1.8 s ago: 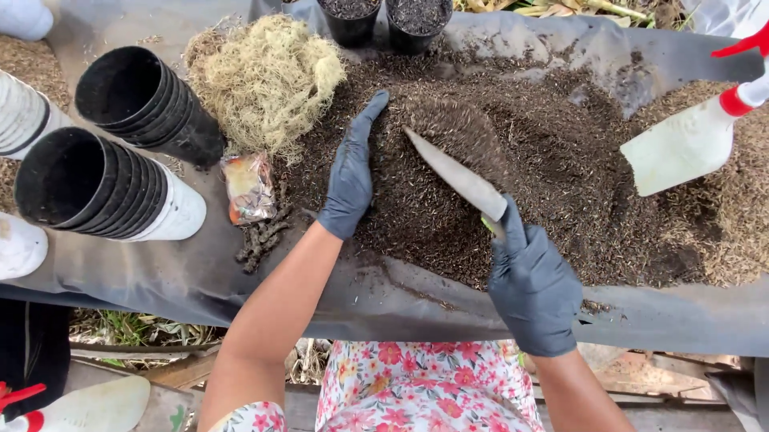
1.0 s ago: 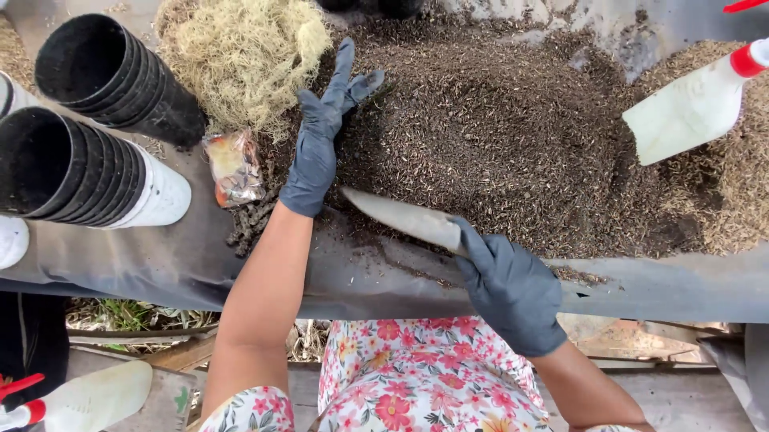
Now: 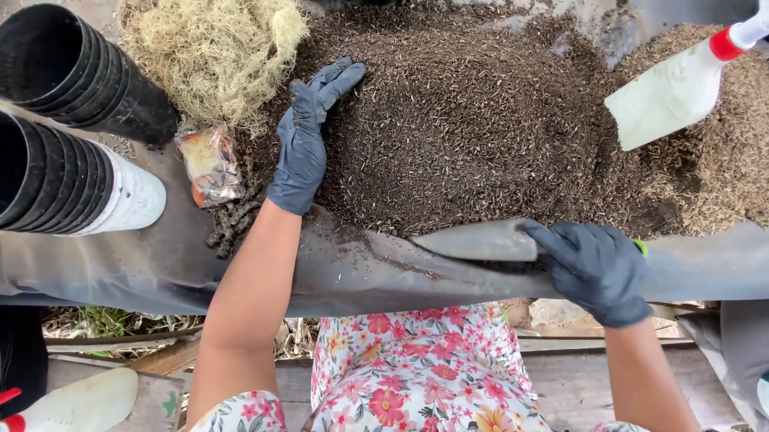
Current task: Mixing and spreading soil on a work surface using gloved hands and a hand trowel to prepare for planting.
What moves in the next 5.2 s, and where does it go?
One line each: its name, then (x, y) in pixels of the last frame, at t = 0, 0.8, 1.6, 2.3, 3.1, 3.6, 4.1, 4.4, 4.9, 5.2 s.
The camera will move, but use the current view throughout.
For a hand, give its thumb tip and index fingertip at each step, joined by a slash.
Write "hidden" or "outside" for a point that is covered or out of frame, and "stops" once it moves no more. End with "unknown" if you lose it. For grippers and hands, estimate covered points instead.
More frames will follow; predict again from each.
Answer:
metal hand trowel with green-tipped handle: (511, 242) (427, 240) (631, 194) (621, 162) (609, 240) (607, 141) (586, 124) (577, 105) (572, 166) (524, 199)
left hand: (301, 87)/(355, 68) (272, 80)/(346, 61) (357, 108)/(349, 66) (357, 106)/(353, 68) (351, 102)/(354, 70) (352, 99)/(355, 67) (353, 97)/(356, 67) (353, 99)/(357, 72) (356, 112)/(356, 78) (333, 111)/(349, 88)
right hand: (542, 236)/(527, 224) (462, 250)/(447, 224) (619, 252)/(655, 220) (609, 218)/(643, 183) (600, 284)/(595, 270) (577, 211)/(595, 181) (573, 176)/(595, 140) (568, 172)/(593, 129) (573, 220)/(588, 186) (546, 241)/(559, 207)

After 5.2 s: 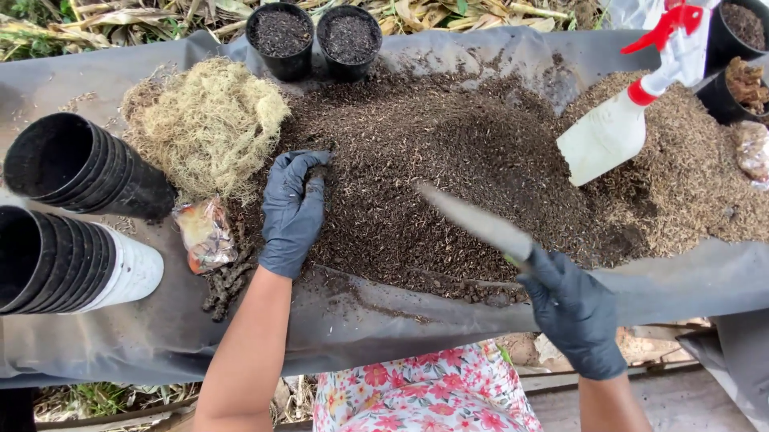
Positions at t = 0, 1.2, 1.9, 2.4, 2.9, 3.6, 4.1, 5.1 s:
metal hand trowel with green-tipped handle: (499, 235) (541, 143) (535, 170) stops
pile of dark potting soil mix: (439, 180) (431, 182) (417, 194) (435, 195) (430, 203) (431, 191) (432, 194) (418, 194)
left hand: (315, 174)/(328, 154) (320, 166)/(312, 143) (413, 186)/(382, 109) (385, 123)/(385, 76) (397, 136)/(388, 116) (394, 161)/(397, 103) (388, 136)/(347, 133) (400, 234)/(359, 126)
right hand: (526, 272)/(531, 240) (556, 188)/(579, 154) (395, 171)/(414, 117) (425, 122)/(407, 79) (423, 168)/(416, 115) (435, 159)/(423, 109) (453, 134)/(448, 111) (429, 131)/(432, 103)

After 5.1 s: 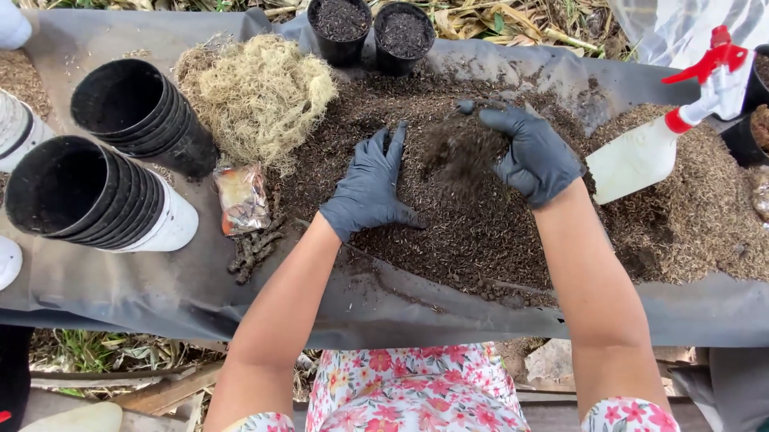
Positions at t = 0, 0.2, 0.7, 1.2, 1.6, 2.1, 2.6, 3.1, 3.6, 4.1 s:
pile of dark potting soil mix: (451, 190) (453, 190) (450, 186) (449, 186) (440, 187) (439, 178) (422, 186) (447, 172) (441, 178) (453, 187)
left hand: (425, 226)/(402, 118) (424, 226)/(404, 119) (423, 226)/(404, 122) (423, 226)/(405, 122) (407, 201)/(405, 132) (374, 137)/(368, 118) (361, 127)/(356, 113) (340, 117)/(334, 99) (396, 149)/(378, 107) (439, 153)/(459, 107)
right hand: (473, 130)/(478, 106) (475, 119)/(484, 103) (463, 124)/(471, 106) (461, 142)/(460, 120) (448, 208)/(434, 173) (430, 257)/(398, 250) (419, 147)/(433, 145) (354, 192)/(352, 186) (478, 159)/(488, 119) (489, 140)/(463, 113)

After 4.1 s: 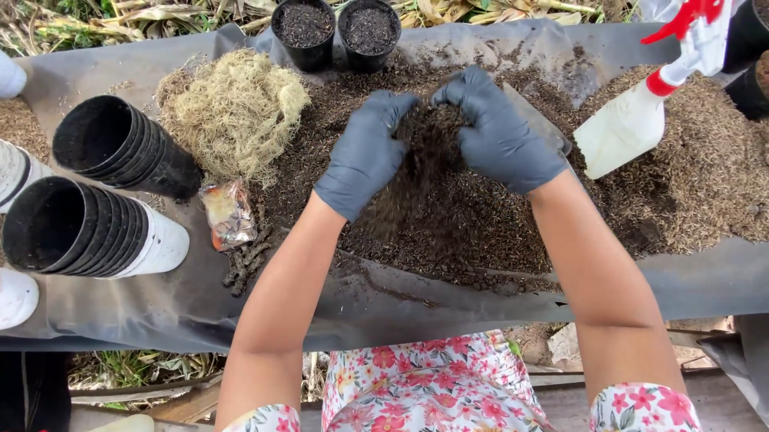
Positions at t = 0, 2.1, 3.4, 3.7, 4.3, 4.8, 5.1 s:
pile of dark potting soil mix: (433, 180) (428, 175) (417, 177) (422, 181) stops
left hand: (414, 147)/(426, 99) (386, 157)/(360, 118) (394, 101)/(373, 97) (411, 117)/(403, 76) (361, 123)/(364, 112) (337, 112)/(352, 104) (331, 121)/(352, 117)
right hand: (458, 129)/(426, 106) outside (438, 184)/(440, 128) (435, 146)/(445, 100) (434, 111)/(423, 111) (362, 195)/(363, 146) (394, 160)/(381, 149)

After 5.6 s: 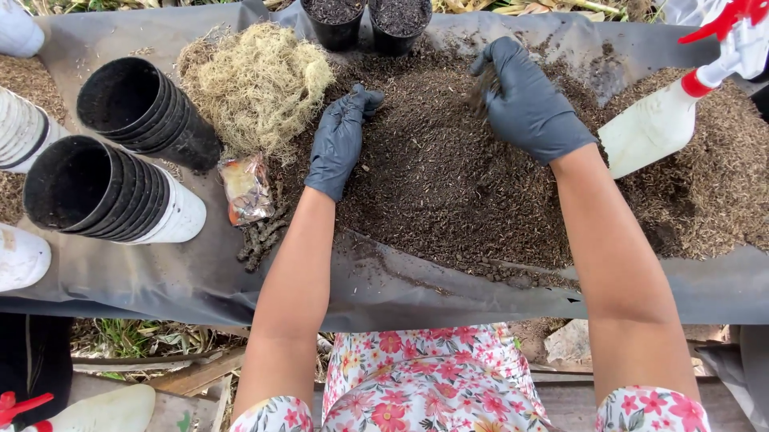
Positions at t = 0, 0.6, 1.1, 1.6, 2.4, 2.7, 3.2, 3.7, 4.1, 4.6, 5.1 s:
pile of dark potting soil mix: (439, 166) (454, 155) (432, 166) (439, 162) (441, 165) (439, 165) (445, 155) (437, 161) (443, 161) (455, 155) (439, 164)
left hand: (358, 91)/(382, 95) (354, 89)/(380, 95) (357, 93)/(380, 97) (369, 99)/(385, 105) (359, 94)/(383, 99) (358, 93)/(383, 99) (358, 97)/(380, 100) (358, 96)/(379, 98) (355, 92)/(381, 97) (325, 81)/(351, 79) (334, 116)/(334, 105)
right hand: (491, 85)/(476, 78) (413, 236)/(385, 213) (453, 129)/(442, 115) (451, 153)/(458, 112) (465, 109)/(477, 104) (465, 159)/(449, 113) (459, 222)/(427, 233) (457, 147)/(458, 91) (469, 108)/(459, 110) (368, 216)/(352, 190) (451, 157)/(461, 102)

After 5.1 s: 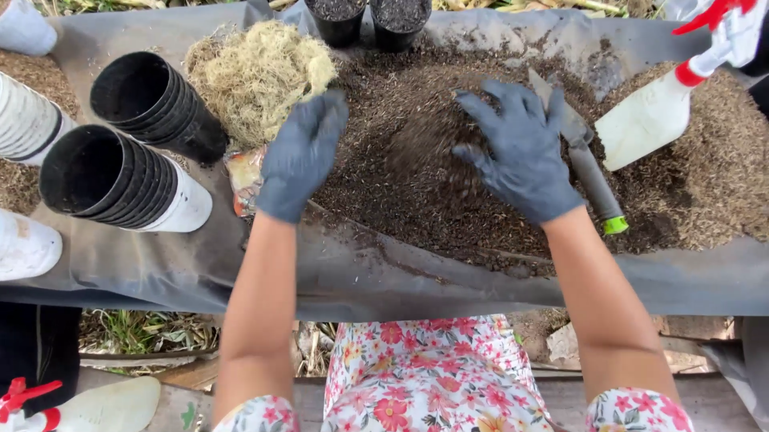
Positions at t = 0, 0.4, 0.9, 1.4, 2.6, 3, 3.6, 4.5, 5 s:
pile of dark potting soil mix: (439, 156) (438, 156) (450, 160) (442, 160) (445, 161) (458, 160) (459, 158) (448, 158) (452, 159)
left hand: (337, 108)/(337, 99) (396, 189)/(325, 139) (432, 105)/(408, 71) (499, 140)/(499, 109) (411, 138)/(416, 108) (425, 81)/(472, 53) (401, 116)/(386, 86) (396, 133)/(381, 98) (393, 132)/(378, 101)
right hand: (450, 148)/(459, 95) (487, 213)/(495, 163) (481, 212)/(492, 162) (483, 211)/(499, 168) (485, 210)/(495, 166) (486, 210)/(499, 169) (471, 180)/(535, 119) (457, 102)/(461, 103) (424, 197)/(406, 167)

